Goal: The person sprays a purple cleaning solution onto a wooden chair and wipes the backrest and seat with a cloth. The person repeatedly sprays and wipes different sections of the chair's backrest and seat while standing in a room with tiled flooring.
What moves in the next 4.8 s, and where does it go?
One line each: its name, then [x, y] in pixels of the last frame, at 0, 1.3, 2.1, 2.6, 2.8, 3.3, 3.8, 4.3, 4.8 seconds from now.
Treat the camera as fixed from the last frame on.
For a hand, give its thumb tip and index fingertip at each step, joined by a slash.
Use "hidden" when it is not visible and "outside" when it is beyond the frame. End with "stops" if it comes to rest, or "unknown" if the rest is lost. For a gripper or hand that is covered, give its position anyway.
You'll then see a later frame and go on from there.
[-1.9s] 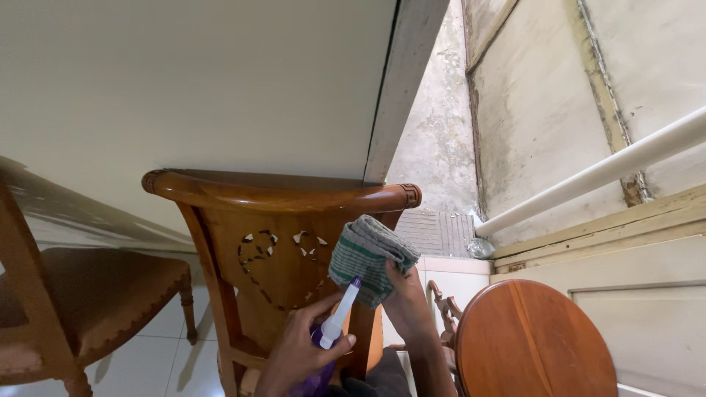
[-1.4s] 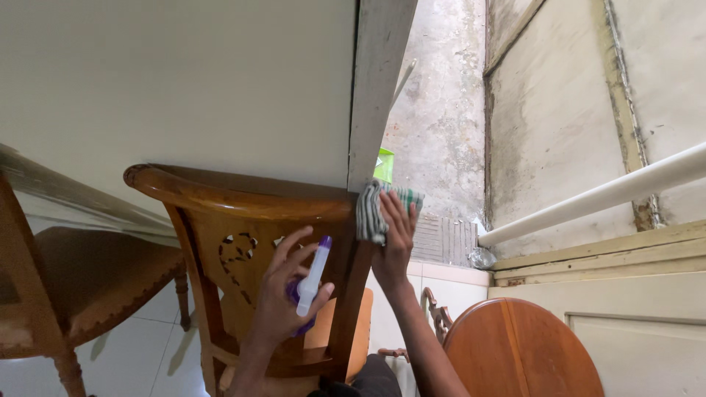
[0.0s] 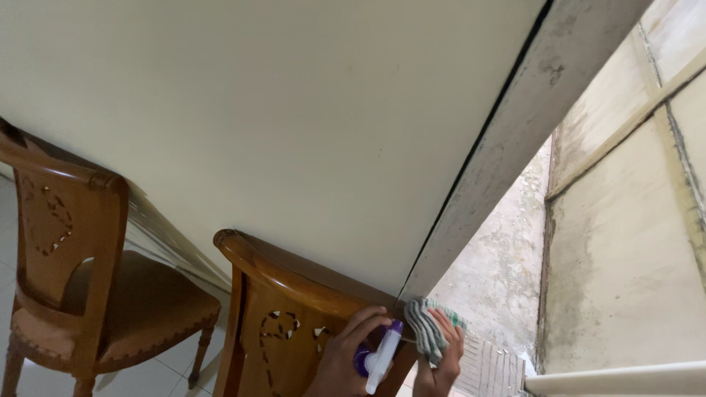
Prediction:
purple spray bottle: [372, 362] [360, 356] [368, 353] [351, 353] [313, 362] [199, 389] outside [218, 396] outside
green and grey striped cloth: [432, 329] [443, 352] [433, 333] [401, 331] [385, 329] [243, 273] [385, 332] [318, 300] [232, 248]
left hand: [390, 369]/[386, 321] [374, 371]/[383, 319] [373, 370]/[385, 326] [360, 368]/[373, 322] [330, 373]/[341, 330] [222, 367]/[222, 329] [235, 381]/[242, 340] [240, 374]/[244, 339] [206, 377]/[205, 344]
right hand: [425, 339]/[429, 318] [446, 354]/[446, 342] [415, 340]/[446, 333] [383, 344]/[392, 325] [376, 344]/[379, 317] [223, 325]/[212, 272] [375, 349]/[362, 336] [324, 324]/[287, 311] [228, 275]/[222, 265]

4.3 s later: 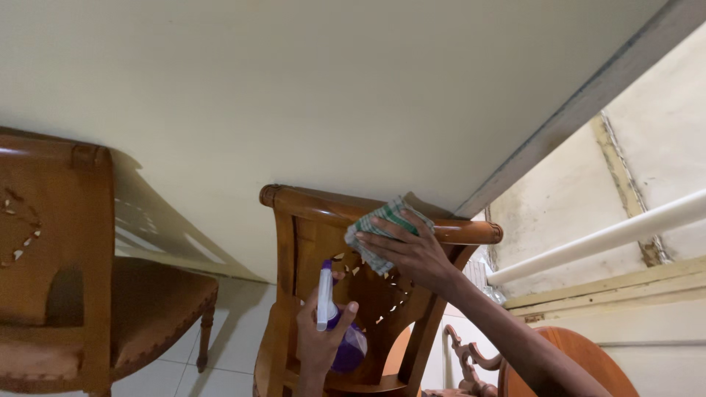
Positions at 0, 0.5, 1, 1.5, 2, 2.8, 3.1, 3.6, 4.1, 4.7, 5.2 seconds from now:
purple spray bottle: [340, 328] [315, 343] [349, 318] [341, 316] [332, 317] [394, 327] [427, 330] [491, 349] [495, 324] [486, 298] [484, 284]
green and grey striped cloth: [386, 232] [288, 207] [427, 220] [398, 217] [320, 200] [472, 285] [487, 302] [486, 266] [497, 242] [494, 255] [491, 254]
left hand: [356, 302]/[339, 278] [328, 313]/[307, 291] [367, 294]/[350, 268] [359, 291]/[341, 269] [349, 294]/[326, 268] [412, 310]/[396, 276] [446, 315]/[429, 279] [523, 336]/[499, 306] [503, 302]/[477, 281] [500, 277]/[456, 253] [459, 279]/[455, 247]
right hand: [393, 252]/[364, 247] [292, 232]/[281, 225] [437, 233]/[424, 208] [400, 237]/[382, 209] [325, 230]/[299, 206] [499, 288]/[480, 285] [517, 293]/[494, 294] [508, 279]/[496, 269] [510, 250]/[497, 247] [520, 263]/[490, 255] [513, 260]/[480, 262]

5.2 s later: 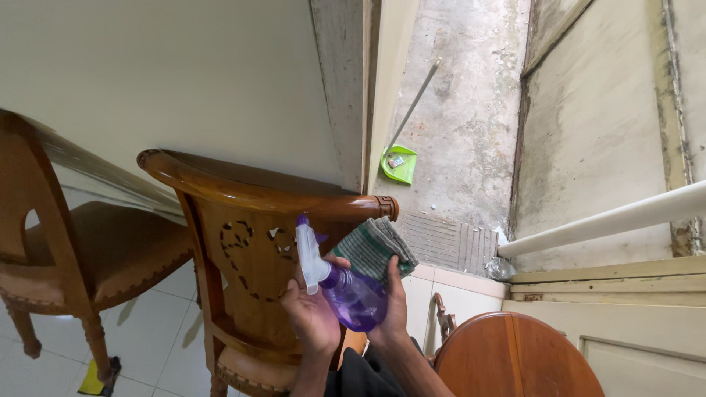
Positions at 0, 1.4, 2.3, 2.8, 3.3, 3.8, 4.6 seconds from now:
purple spray bottle: [342, 287] [341, 319] [250, 348] [181, 354] [192, 303] [187, 293] [205, 307]
green and grey striped cloth: [374, 249] [396, 189] [252, 217] [157, 174] [239, 193] [251, 192] [339, 210]
left hand: [288, 281]/[312, 241] [359, 315]/[347, 296] [263, 341]/[255, 320] [190, 346]/[185, 327] [199, 295]/[196, 271] [197, 285]/[197, 267] [220, 317]/[222, 278]
right hand: [396, 259]/[362, 258] [399, 196]/[386, 192] [256, 243]/[221, 211] [157, 191]/[134, 177] [258, 217]/[218, 190] [260, 217]/[233, 183] [330, 224]/[332, 202]

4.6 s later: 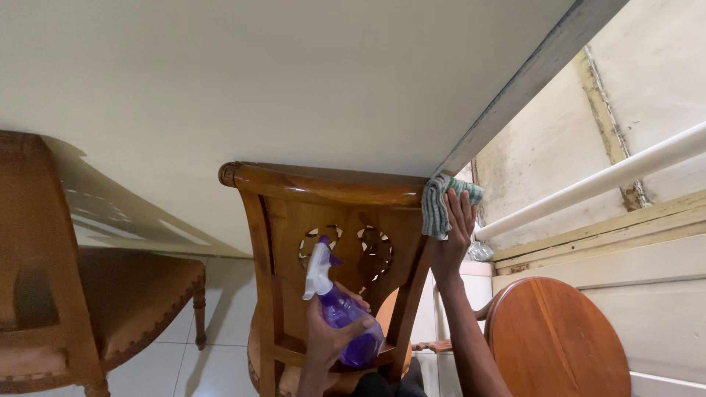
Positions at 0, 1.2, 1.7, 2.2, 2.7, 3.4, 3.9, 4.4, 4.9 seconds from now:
purple spray bottle: [344, 316] [326, 301] [308, 297] [292, 305] [325, 291] [358, 318] [419, 324] [463, 332] [448, 325]
green and grey striped cloth: [448, 203] [434, 198] [316, 183] [253, 181] [446, 194] [394, 215] [488, 208] [480, 212] [358, 186]
left hand: [369, 320]/[346, 287] [336, 299]/[326, 274] [314, 290]/[293, 252] [303, 298]/[285, 259] [347, 289]/[336, 247] [377, 316]/[361, 267] [440, 321]/[411, 276] [486, 324]/[444, 283] [464, 316]/[420, 293]
right hand: [436, 218]/[445, 196] [429, 206]/[431, 188] [326, 206]/[293, 176] [268, 192]/[232, 180] [440, 207]/[438, 184] [395, 237]/[383, 209] [493, 214]/[487, 205] [469, 224]/[471, 201] [366, 204]/[340, 187]

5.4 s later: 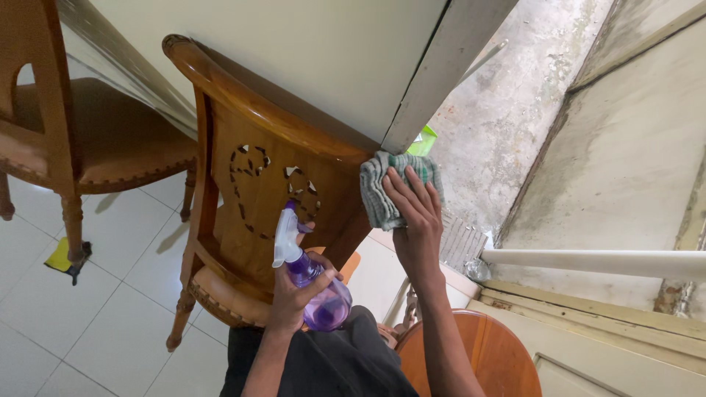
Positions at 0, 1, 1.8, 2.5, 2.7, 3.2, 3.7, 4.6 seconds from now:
purple spray bottle: [312, 280] [212, 241] [219, 201] [290, 290] [302, 287] [331, 274] [352, 280] [348, 277]
green and grey striped cloth: [398, 189] [201, 46] [346, 146] [368, 234] [393, 241] [445, 180] [441, 186] [427, 179]
left hand: [333, 277]/[310, 227] [240, 230]/[210, 188] [237, 204]/[249, 158] [307, 305]/[339, 258] [322, 302]/[341, 242] [358, 280]/[356, 220] [379, 286]/[374, 227] [375, 282]/[364, 227]
right hand: [393, 206]/[382, 176] [203, 55]/[183, 42] [354, 184]/[319, 142] [388, 253]/[377, 234] [414, 256]/[404, 234] [447, 188]/[443, 179] [442, 190]/[436, 186] [420, 195]/[426, 173]

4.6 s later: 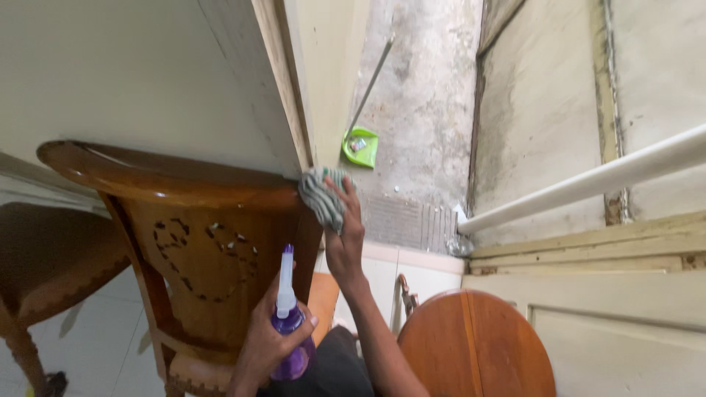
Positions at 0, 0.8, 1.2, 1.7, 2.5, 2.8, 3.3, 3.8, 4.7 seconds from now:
purple spray bottle: [288, 326] [289, 316] [294, 323] [289, 329] [287, 330] [269, 336] [248, 370] outside [185, 302]
green and grey striped cloth: [325, 194] [330, 200] [355, 209] [347, 195] [354, 207] [364, 238] [300, 276] [250, 312] [337, 226]
left hand: [315, 320]/[290, 266] [312, 310]/[290, 258] [315, 317]/[293, 264] [316, 326]/[287, 268] [311, 333]/[285, 269] [295, 337]/[271, 277] [267, 386]/[281, 308] outside/[237, 347] [204, 315]/[210, 252]
right hand: [326, 212]/[321, 189] [323, 219]/[321, 195] [355, 220]/[357, 199] [349, 197]/[342, 204] [360, 208]/[356, 200] [380, 240]/[371, 226] [316, 279]/[309, 261] [271, 320]/[260, 306] [311, 235]/[313, 233]

